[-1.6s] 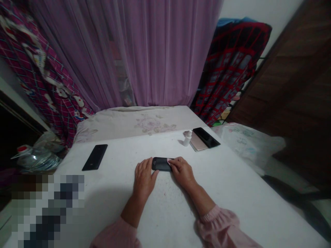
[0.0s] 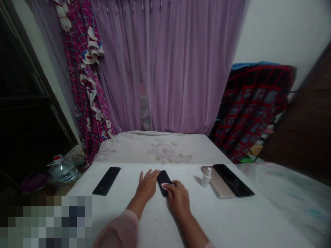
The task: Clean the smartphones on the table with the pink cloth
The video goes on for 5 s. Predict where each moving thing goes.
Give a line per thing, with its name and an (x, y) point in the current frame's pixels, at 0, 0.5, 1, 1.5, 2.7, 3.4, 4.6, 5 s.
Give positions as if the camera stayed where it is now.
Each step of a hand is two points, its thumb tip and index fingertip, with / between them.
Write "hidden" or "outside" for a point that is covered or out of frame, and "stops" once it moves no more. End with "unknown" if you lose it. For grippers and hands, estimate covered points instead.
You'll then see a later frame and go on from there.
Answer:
black smartphone with rounded corners: (165, 183) (164, 185) (165, 185) (165, 186) (165, 187) (167, 190) stops
small pink cloth: (165, 186) (166, 193) (167, 190) (166, 184) (167, 181) (178, 187) (175, 182) (175, 183)
left hand: (154, 180)/(160, 171) (162, 199)/(159, 181) (163, 199)/(161, 181) (163, 199)/(161, 181) (165, 201)/(162, 183) (160, 196)/(160, 184) (162, 198)/(163, 185) (162, 198)/(162, 184)
right hand: (169, 189)/(163, 185) (169, 196)/(162, 194) (171, 193)/(165, 191) (170, 187)/(164, 184) (171, 183)/(165, 181) (182, 191)/(176, 188) (178, 184)/(173, 181) (176, 183)/(173, 183)

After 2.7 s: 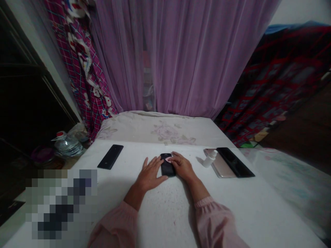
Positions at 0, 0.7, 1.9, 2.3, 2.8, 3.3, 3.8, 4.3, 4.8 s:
small pink cloth: (169, 159) (180, 166) (177, 161) (177, 161) (179, 165) (179, 170) (178, 168) (175, 160) (177, 164)
right hand: (173, 161)/(167, 159) (183, 169)/(178, 166) (180, 163)/(175, 160) (178, 161)/(175, 162) (178, 165)/(177, 164) (180, 170)/(177, 170) (178, 168)/(175, 168) (176, 160)/(174, 159) (176, 164)/(175, 164)

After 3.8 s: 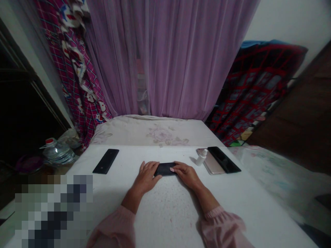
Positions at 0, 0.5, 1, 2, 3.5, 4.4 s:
small pink cloth: (173, 169) (170, 161) (172, 165) (169, 172) (168, 170) (166, 161)
left hand: (160, 175)/(160, 164) (160, 175)/(160, 164) (160, 175)/(160, 164) (166, 184)/(161, 163) stops
right hand: (173, 169)/(171, 169) (171, 161)/(169, 161) (171, 165)/(170, 165) (169, 171)/(168, 172) (168, 169)/(167, 170) (165, 161)/(165, 161)

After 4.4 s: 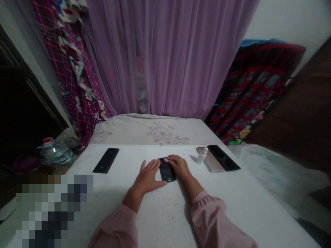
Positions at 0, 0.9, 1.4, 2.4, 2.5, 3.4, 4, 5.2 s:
small pink cloth: (167, 160) (171, 169) (168, 165) (171, 171) (172, 174) (171, 169) (172, 174) (167, 169)
right hand: (166, 160)/(165, 159) (173, 169)/(170, 169) (168, 164)/(166, 164) (171, 171)/(169, 171) (172, 174)/(170, 174) (172, 169)/(170, 170) (173, 174)/(171, 175) (168, 169)/(166, 169)

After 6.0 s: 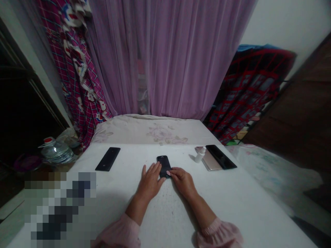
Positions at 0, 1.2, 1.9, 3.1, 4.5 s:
black smartphone with rounded corners: (164, 167) (163, 173) (164, 174) (165, 169) (166, 173)
small pink cloth: (169, 172) (170, 172) (169, 173) (166, 164) (175, 168)
right hand: (169, 173)/(167, 172) (171, 173)/(168, 172) (171, 173)/(168, 173) (167, 163)/(165, 164) (175, 167)/(174, 168)

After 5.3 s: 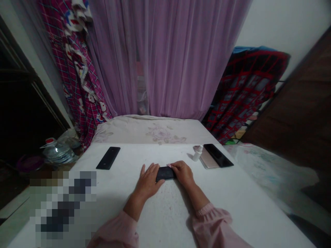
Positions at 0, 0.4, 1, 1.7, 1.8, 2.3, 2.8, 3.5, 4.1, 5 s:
small pink cloth: (169, 165) (172, 172) (173, 175) (170, 177) (170, 177) (166, 160) (169, 175) (164, 168) (162, 158) (182, 182)
left hand: (162, 179)/(161, 166) (162, 179)/(161, 166) (162, 179)/(161, 166) (162, 177)/(159, 165) (164, 180)/(161, 164) (165, 180)/(163, 166) (165, 180)/(164, 166) (165, 180)/(163, 166) (164, 181)/(163, 166) (157, 187)/(156, 174)
right hand: (171, 165)/(170, 166) (172, 172)/(171, 172) (174, 175)/(172, 175) (172, 178)/(169, 177) (171, 178)/(169, 177) (166, 159)/(165, 159) (170, 175)/(167, 174) (166, 169)/(163, 169) (164, 158)/(163, 157) (187, 187)/(187, 175)

